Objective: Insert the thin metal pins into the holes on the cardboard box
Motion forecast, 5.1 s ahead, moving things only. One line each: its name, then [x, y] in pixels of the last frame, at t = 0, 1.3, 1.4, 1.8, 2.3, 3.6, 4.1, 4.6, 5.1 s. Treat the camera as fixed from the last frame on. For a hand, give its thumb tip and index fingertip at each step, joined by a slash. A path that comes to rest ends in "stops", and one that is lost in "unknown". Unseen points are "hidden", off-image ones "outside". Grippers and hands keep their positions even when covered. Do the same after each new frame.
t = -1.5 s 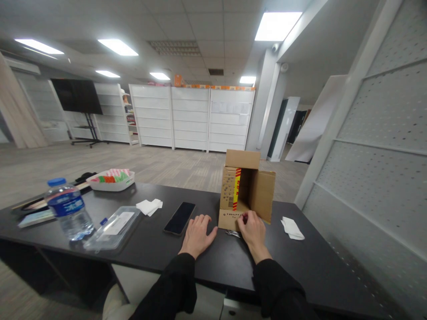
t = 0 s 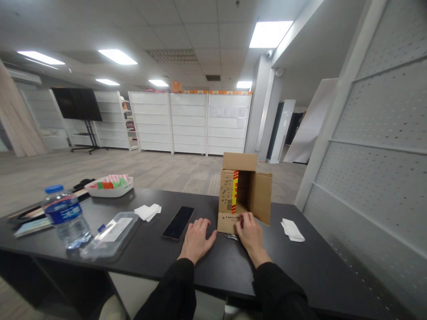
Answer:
right hand: [242, 220]/[240, 219] [244, 220]/[241, 220] [244, 220]/[241, 220] [244, 220]/[241, 219] [243, 220]/[239, 217] [232, 231]/[227, 233] [232, 233]/[226, 234] [230, 235]/[226, 235] [230, 236]/[226, 236]

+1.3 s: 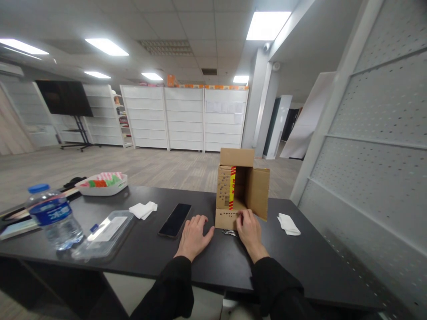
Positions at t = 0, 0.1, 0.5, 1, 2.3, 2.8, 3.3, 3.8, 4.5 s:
right hand: [241, 216]/[239, 216] [241, 216]/[238, 216] [241, 216]/[238, 215] [240, 217]/[236, 213] [229, 228]/[224, 230] [230, 229]/[224, 231] [228, 231]/[224, 231] stops

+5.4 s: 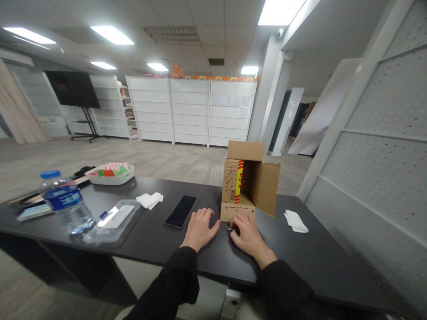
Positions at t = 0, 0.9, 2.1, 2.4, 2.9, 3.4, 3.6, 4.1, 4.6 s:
right hand: [236, 230]/[233, 230] [233, 222]/[232, 224] [236, 205]/[233, 201] [234, 206]/[230, 204] [235, 207]/[231, 203] [235, 206]/[234, 205] [235, 206]/[233, 205] [232, 208]/[228, 208] [232, 212]/[228, 211]

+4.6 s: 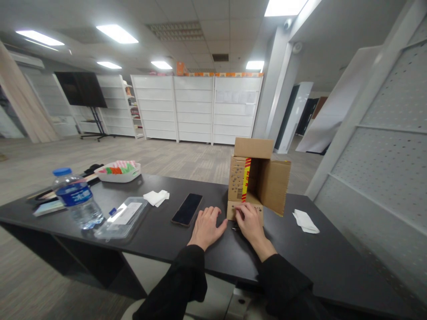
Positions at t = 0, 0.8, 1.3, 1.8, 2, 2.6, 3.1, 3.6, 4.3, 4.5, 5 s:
right hand: [239, 211]/[234, 210] [240, 225]/[237, 225] [241, 228]/[237, 228] [241, 228]/[238, 228] [241, 228]/[239, 228] [241, 226]/[240, 228] [243, 222]/[242, 223] [244, 218]/[244, 216] [248, 210]/[245, 207] [246, 208]/[243, 206] [244, 208]/[239, 206]

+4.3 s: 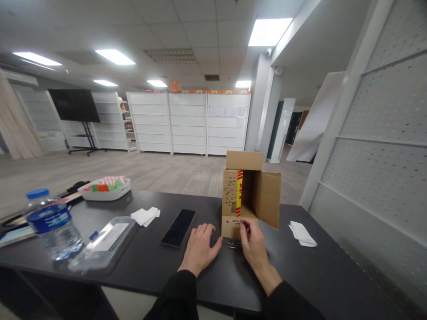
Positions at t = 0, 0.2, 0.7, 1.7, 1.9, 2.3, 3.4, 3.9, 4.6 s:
right hand: [243, 225]/[240, 222] [241, 224]/[238, 222] [239, 223]/[234, 221] [237, 226]/[231, 223] [238, 232]/[233, 232] [239, 242]/[234, 243] [238, 242]/[235, 242] [239, 240]/[236, 242] [242, 227]/[238, 224]

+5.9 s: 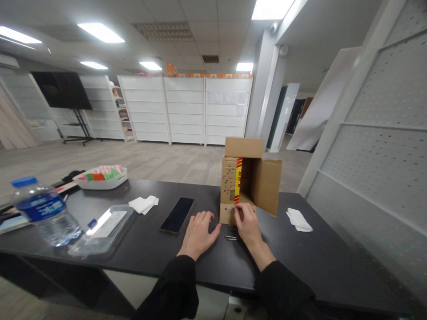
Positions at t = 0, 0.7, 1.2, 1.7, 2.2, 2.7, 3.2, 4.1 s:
thin metal pin: hidden hidden hidden hidden hidden hidden [241, 216] [236, 205]
right hand: [238, 210]/[234, 209] [238, 215]/[233, 214] [240, 231]/[236, 232] [238, 238]/[234, 238] [239, 235]/[236, 238] [241, 234]/[237, 235] [243, 222]/[242, 219] [240, 206]/[239, 203]

